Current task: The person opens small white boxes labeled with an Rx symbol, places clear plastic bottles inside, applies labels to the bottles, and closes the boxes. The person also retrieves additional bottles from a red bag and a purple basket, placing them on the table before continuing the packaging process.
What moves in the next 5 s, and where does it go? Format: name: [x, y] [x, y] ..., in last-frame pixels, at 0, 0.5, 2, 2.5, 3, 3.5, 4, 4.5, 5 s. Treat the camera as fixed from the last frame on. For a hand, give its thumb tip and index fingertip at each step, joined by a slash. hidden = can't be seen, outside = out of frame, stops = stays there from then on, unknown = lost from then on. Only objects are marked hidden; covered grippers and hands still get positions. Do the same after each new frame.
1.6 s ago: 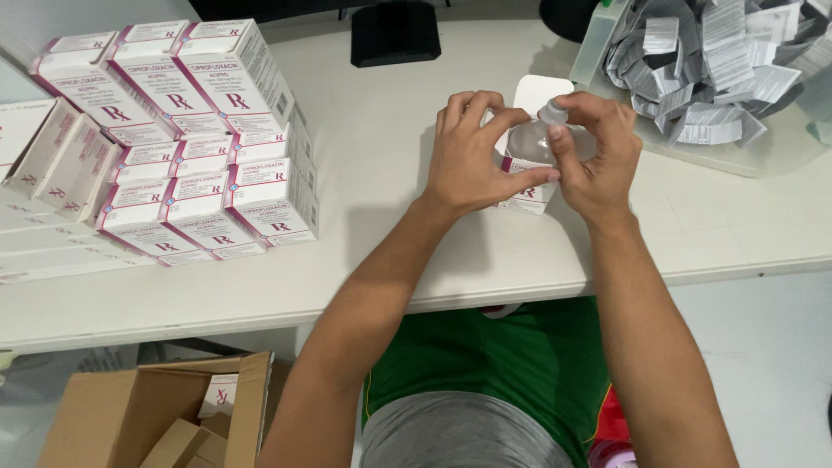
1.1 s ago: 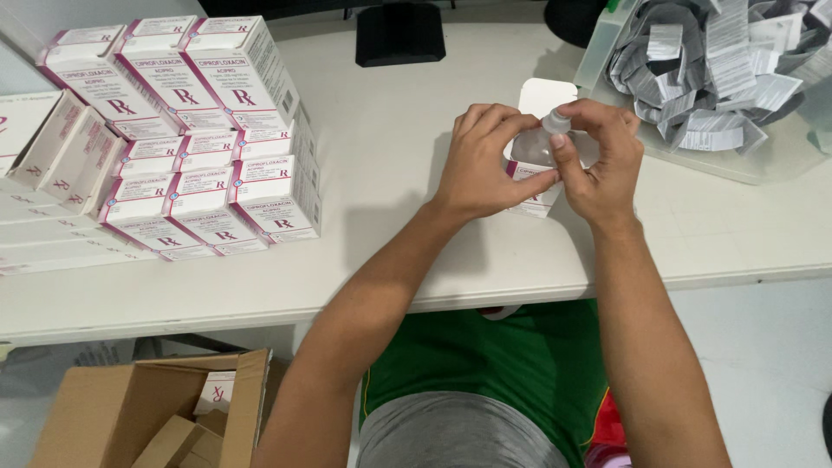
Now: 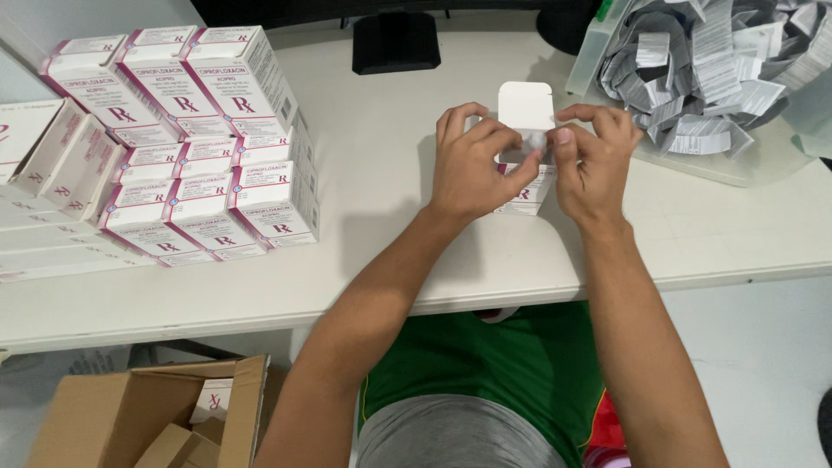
small white and pink Rx box: [524, 186] [528, 181] [527, 171] [523, 174] [522, 171] [522, 169] [524, 170] [524, 168] [522, 136]
left hand: [534, 157]/[517, 146] [524, 142]/[504, 122] [519, 138]/[523, 120] [506, 127]/[528, 123] [511, 134]/[525, 129] [523, 129]/[527, 125] [524, 132]/[524, 128] [510, 142]/[515, 120] [510, 160]/[515, 137]
right hand: [558, 131]/[547, 142] [565, 132]/[547, 141] [540, 152]/[569, 85] [570, 134]/[529, 112] [550, 144]/[528, 118] [550, 140]/[528, 120] [548, 142]/[527, 120] [547, 148]/[526, 123] [511, 156]/[529, 122]

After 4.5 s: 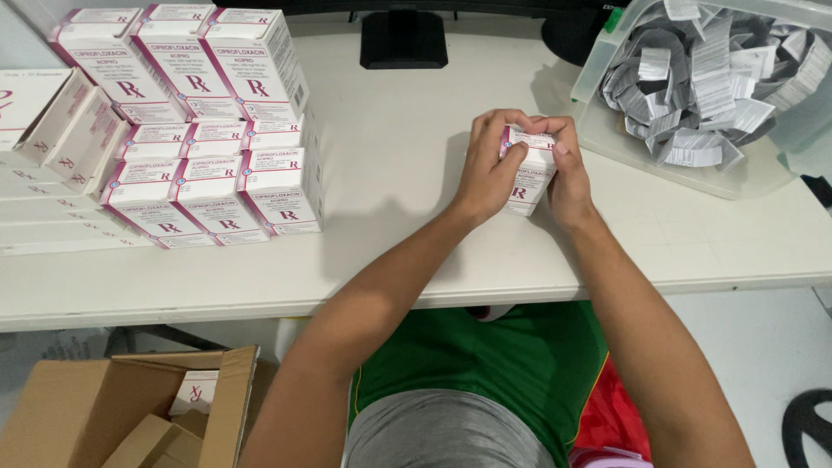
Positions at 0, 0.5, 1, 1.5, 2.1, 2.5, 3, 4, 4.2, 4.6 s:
small white and pink Rx box: [526, 173] [528, 142] [478, 165] [265, 92] [163, 55] [129, 84] [129, 84] hidden hidden hidden
left hand: [519, 145]/[525, 124] [519, 163]/[525, 141] [439, 211]/[457, 146] [175, 127]/[172, 41] [82, 80]/outside [196, 146]/outside [514, 296]/[555, 209] [627, 405]/[651, 395] [606, 378]/[630, 361] [609, 375]/[621, 370]
right hand: [555, 153]/[536, 128] [520, 159]/[540, 126] [460, 203]/[476, 159] [212, 145]/[194, 64] [265, 82]/[274, 8] [288, 106]/[282, 8] [505, 268]/[496, 241] [627, 412]/[642, 392] [585, 405]/[618, 387] [558, 423]/[573, 414]

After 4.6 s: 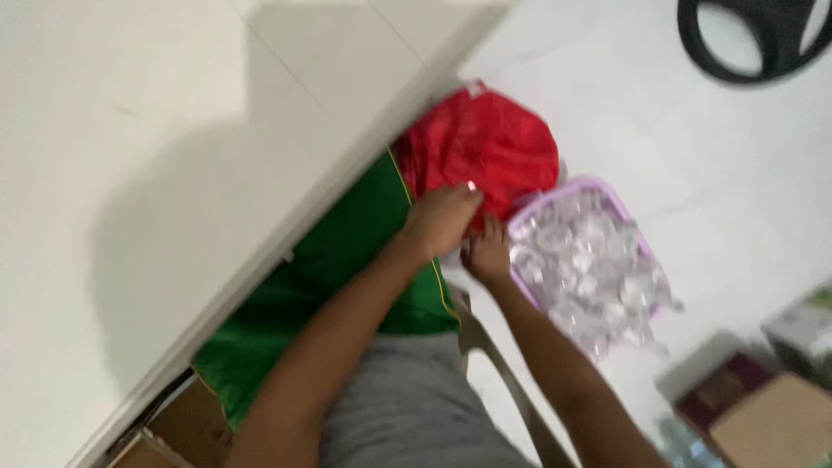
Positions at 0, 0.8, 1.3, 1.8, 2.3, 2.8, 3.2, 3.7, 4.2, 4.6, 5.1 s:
clear plastic bottle: hidden hidden [597, 227] [496, 234] [485, 236] [479, 242] [480, 320] [272, 197] [61, 59] stops
clear plastic bottle: hidden hidden hidden hidden [568, 270] [558, 230] [569, 292] [315, 116] [186, 6] stops
left hand: [461, 210]/[470, 194] [468, 221]/[478, 189] [485, 230]/[498, 199] [514, 268]/[506, 224] [501, 257]/[487, 225] [497, 257]/[482, 222] [521, 330]/[475, 266] [339, 203]/[198, 146] [293, 162]/[209, 87] [498, 258]/[527, 205] [501, 252]/[501, 237]
right hand: [459, 250]/[469, 231] [533, 242]/[550, 218] [598, 227]/[617, 223] [575, 230]/[560, 232] [555, 279]/[584, 260] [564, 228]/[572, 208] [649, 255]/[586, 210] [339, 55]/outside [297, 90]/[273, 36] [512, 210]/[514, 182] [562, 277]/[595, 246]

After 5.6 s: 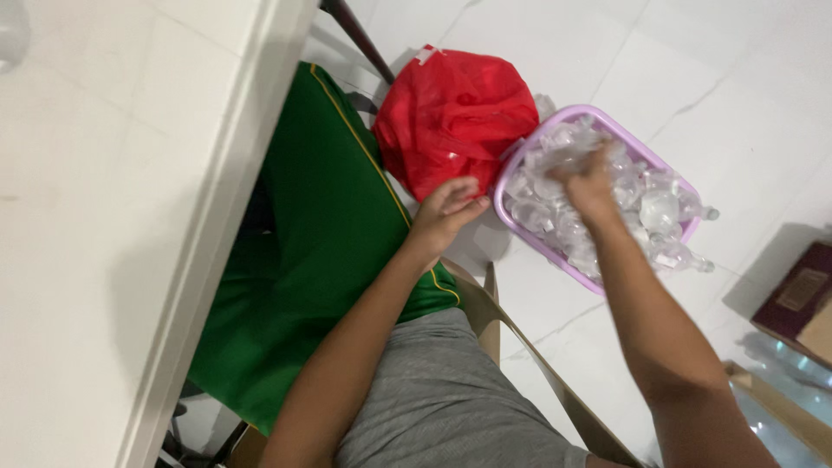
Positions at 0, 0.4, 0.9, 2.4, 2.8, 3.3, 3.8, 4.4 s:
clear plastic bottle: [566, 162] [462, 210] [441, 212] outside stops
clear plastic bottle: hidden [521, 205] [529, 203] outside stops
clear plastic bottle: hidden hidden hidden hidden hidden hidden [521, 181] [491, 176]
left hand: [481, 204]/[471, 181] [469, 188]/[474, 188] [452, 197]/[458, 188] outside [445, 222]/[443, 202] [474, 185]/[465, 164] [468, 206]/[459, 180] [479, 211]/[449, 148]
right hand: [560, 163]/[595, 133] [513, 220]/[518, 190] [550, 191]/[531, 183] [194, 140]/[123, 35] [463, 217]/[462, 194] [494, 223]/[506, 201] [514, 198]/[537, 168] [532, 173]/[484, 188]

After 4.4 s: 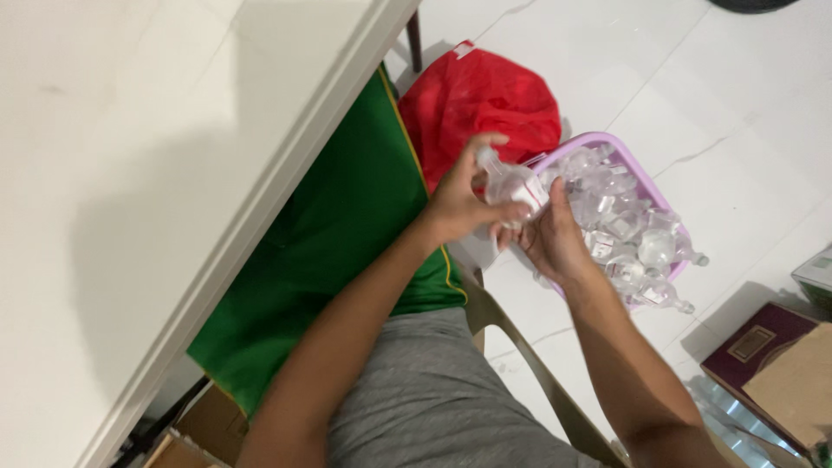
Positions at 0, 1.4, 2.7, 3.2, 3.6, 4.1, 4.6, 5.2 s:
clear plastic bottle: [516, 189] [455, 171] outside stops
clear plastic bottle: hidden [550, 124] outside stops
left hand: [515, 210]/[496, 147] [478, 194]/[446, 141] [410, 124]/[368, 74] [481, 214]/[473, 191] [478, 218]/[471, 197] [479, 217]/[471, 197] [478, 218]/[471, 197] [484, 225]/[476, 193]
right hand: [565, 188]/[515, 194] [594, 158]/[558, 79] [395, 124]/[418, 31] [517, 268]/[532, 243] [535, 286]/[526, 260] [540, 285]/[539, 271] [538, 287]/[549, 271] [523, 260]/[543, 238]

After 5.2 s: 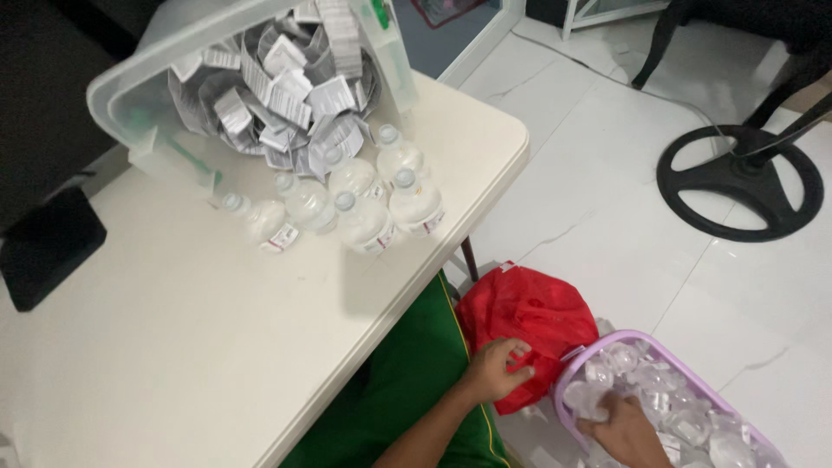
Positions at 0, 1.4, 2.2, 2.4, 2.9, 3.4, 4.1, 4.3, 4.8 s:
clear plastic bottle: [588, 400] [310, 288] [245, 342] [270, 334] [266, 265] [245, 261] hidden hidden hidden
clear plastic bottle: hidden [336, 234] [301, 274] [314, 262] [322, 237] stops
clear plastic bottle: hidden hidden hidden hidden hidden hidden [594, 415] [593, 415] [578, 388]
left hand: [534, 376]/[527, 346] [310, 282]/[304, 254] [309, 327]/[221, 307] [309, 353]/[244, 308] [321, 285]/[244, 255] [380, 314]/[310, 308] [543, 399]/[543, 382] [552, 391]/[548, 371] [551, 381]/[547, 361]
right hand: [581, 424]/[604, 404] [348, 272]/[353, 196] [316, 308]/[308, 273] [334, 307]/[307, 294] [364, 274]/[377, 245] [406, 318]/[415, 302] [582, 426]/[604, 402] [584, 420]/[607, 404] [574, 394]/[584, 382]

